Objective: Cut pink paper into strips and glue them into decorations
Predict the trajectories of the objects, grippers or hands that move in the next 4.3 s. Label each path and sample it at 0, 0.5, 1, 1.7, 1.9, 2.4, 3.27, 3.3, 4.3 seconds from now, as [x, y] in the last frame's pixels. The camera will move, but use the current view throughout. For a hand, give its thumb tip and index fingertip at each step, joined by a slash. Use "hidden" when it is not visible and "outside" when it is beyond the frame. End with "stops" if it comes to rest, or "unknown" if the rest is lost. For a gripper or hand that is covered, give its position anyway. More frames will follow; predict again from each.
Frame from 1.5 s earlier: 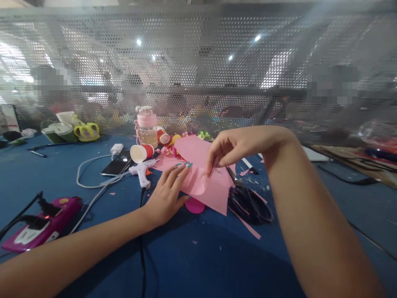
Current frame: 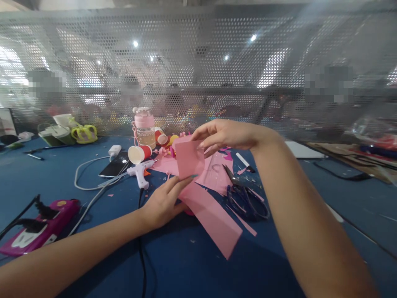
small pink paper rectangle: [189, 157] [178, 172] [181, 172] [181, 164] [178, 166] [171, 167] [188, 202] [190, 202] [194, 200]
long pink paper sheet: [211, 217] [197, 154] [200, 152] stops
magenta disc: [189, 210] [189, 210] [189, 210] [195, 203] [191, 204] [192, 189] [193, 168] stops
clear plastic ruler: [214, 171] [214, 171] [214, 171] [214, 171] [214, 171] [215, 171] [216, 170] [217, 170] [194, 211]
left hand: [191, 203]/[196, 180] [181, 176]/[168, 156] [180, 179]/[177, 159] [185, 181]/[178, 166] [179, 178]/[176, 170] [174, 177]/[170, 168] [194, 210]/[200, 189] [195, 211]/[200, 190] [191, 207]/[194, 191]
right hand: [198, 150]/[187, 149] [192, 130]/[193, 139] unknown

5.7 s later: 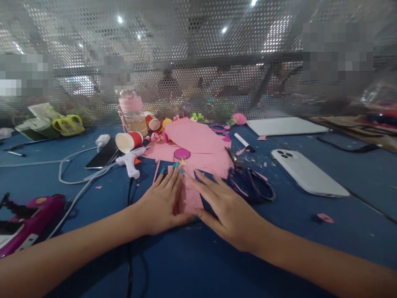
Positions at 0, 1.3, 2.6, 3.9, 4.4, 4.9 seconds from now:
clear plastic ruler: [185, 192] [186, 191] [196, 153] [198, 177] [183, 194] [183, 196]
left hand: [195, 218]/[187, 176] [198, 219]/[184, 176] [141, 137]/[151, 137] [203, 220]/[199, 199] [185, 201]/[193, 189] [186, 197]/[178, 172]
right hand: [193, 206]/[187, 177] [191, 215]/[215, 182] [223, 157]/[232, 142] [213, 192]/[199, 180] [208, 268]/[195, 222] [195, 220]/[189, 180]

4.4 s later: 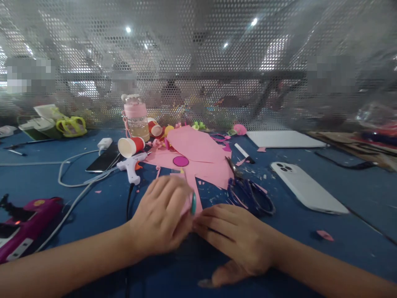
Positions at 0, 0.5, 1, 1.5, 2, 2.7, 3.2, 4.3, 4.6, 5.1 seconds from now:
white marker pen: [242, 151] [242, 151] [242, 151] [242, 151] [235, 167] [219, 202] [241, 232] [250, 185] stops
black marker cap: [251, 161] [251, 161] [251, 161] [251, 161] [228, 179] [186, 211] hidden [152, 178] stops
left hand: [187, 210]/[195, 199] [187, 205]/[179, 179] [192, 227]/[191, 185] [193, 226]/[194, 185] [193, 227]/[190, 186] [193, 226]/[187, 211] [178, 210]/[177, 212] [198, 241]/[189, 186] [197, 246]/[193, 187] [197, 250]/[191, 187]
right hand: [208, 283]/[195, 232] [195, 230]/[190, 188] [203, 217]/[194, 185] [212, 189]/[204, 176] unknown

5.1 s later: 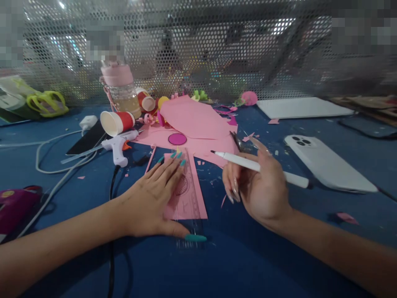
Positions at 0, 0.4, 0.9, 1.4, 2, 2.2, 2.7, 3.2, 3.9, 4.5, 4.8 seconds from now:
white marker pen: [261, 168] [263, 168] [262, 169] [262, 169] [260, 168] [261, 168] [260, 168] [267, 169] [213, 140] [224, 131] [228, 131]
right hand: [260, 144]/[240, 184] [257, 146]/[242, 181] [258, 146]/[239, 170] [257, 147]/[242, 181] [257, 146]/[238, 173] [257, 146]/[236, 155] [256, 146]/[236, 156] [265, 144]/[239, 158] [195, 130]/[199, 136] [212, 120]/[209, 139] [220, 117]/[216, 137]

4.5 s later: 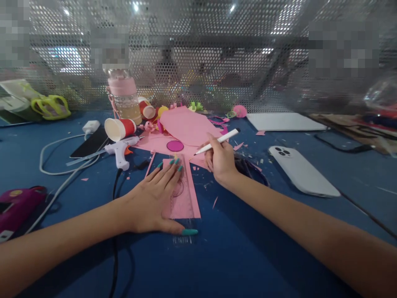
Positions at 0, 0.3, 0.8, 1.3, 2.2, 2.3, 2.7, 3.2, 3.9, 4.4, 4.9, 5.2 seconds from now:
right hand: [207, 131]/[204, 147] [214, 129]/[210, 146] [214, 131]/[210, 146] [216, 130]/[209, 146] [215, 134]/[210, 146] [215, 134]/[210, 146] [215, 131]/[210, 147] [217, 131]/[210, 147] [208, 133]/[204, 148] [202, 134]/[199, 148] stops

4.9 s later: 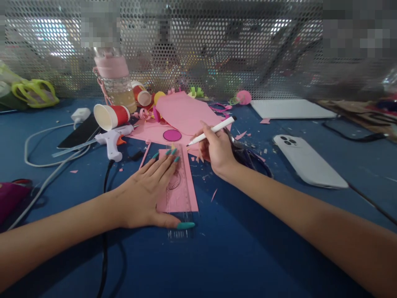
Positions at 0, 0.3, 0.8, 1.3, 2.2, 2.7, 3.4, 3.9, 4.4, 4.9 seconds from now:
white marker pen: [211, 132] [212, 131] [205, 133] [205, 133] [207, 133] [208, 132] [207, 132] [208, 132] [204, 133] [203, 133]
right hand: [201, 122]/[197, 138] [203, 122]/[198, 137] [191, 126]/[194, 141] [192, 125]/[195, 141] [197, 123]/[193, 139] [197, 124]/[191, 138] [197, 124]/[191, 139] [197, 124]/[193, 138] [190, 126]/[195, 141] [188, 127]/[193, 142]

